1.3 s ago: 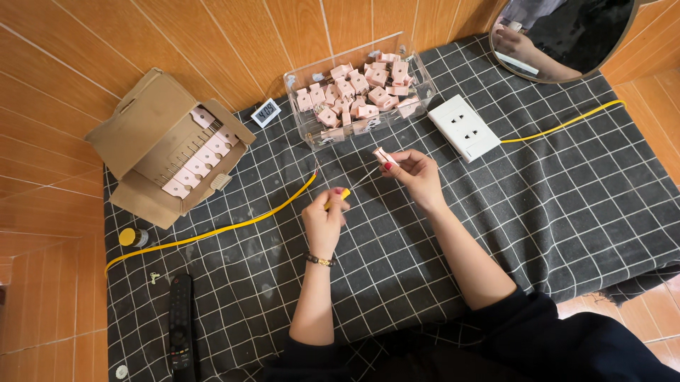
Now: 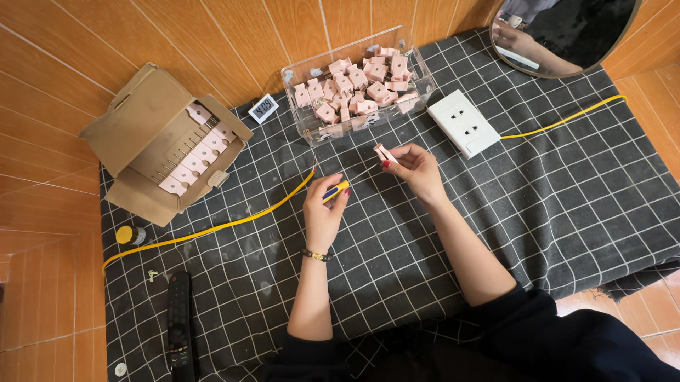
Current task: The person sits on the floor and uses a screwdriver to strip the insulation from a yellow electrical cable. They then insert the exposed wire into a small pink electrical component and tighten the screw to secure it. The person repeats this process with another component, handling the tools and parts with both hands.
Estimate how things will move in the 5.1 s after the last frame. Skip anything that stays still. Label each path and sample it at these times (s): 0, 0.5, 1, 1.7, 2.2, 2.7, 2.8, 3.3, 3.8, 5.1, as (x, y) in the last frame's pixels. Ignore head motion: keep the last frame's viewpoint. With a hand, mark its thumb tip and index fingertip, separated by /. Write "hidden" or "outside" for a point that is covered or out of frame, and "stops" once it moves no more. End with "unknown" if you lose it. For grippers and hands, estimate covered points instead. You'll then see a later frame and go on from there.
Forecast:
pink plug base half: (382, 156) (386, 155) (379, 169) (376, 172) stops
pink plug cover half: (388, 154) (390, 153) (392, 149) (403, 156) (404, 151) (404, 151) (404, 151) (404, 151) hidden hidden
right hand: (381, 163)/(388, 152) (381, 165)/(391, 144) (385, 157)/(388, 144) (397, 154)/(406, 146) (393, 180)/(382, 176) (382, 179)/(381, 175) (381, 179)/(380, 175) (381, 172)/(381, 167) (396, 153)/(393, 148) (387, 161)/(387, 156)

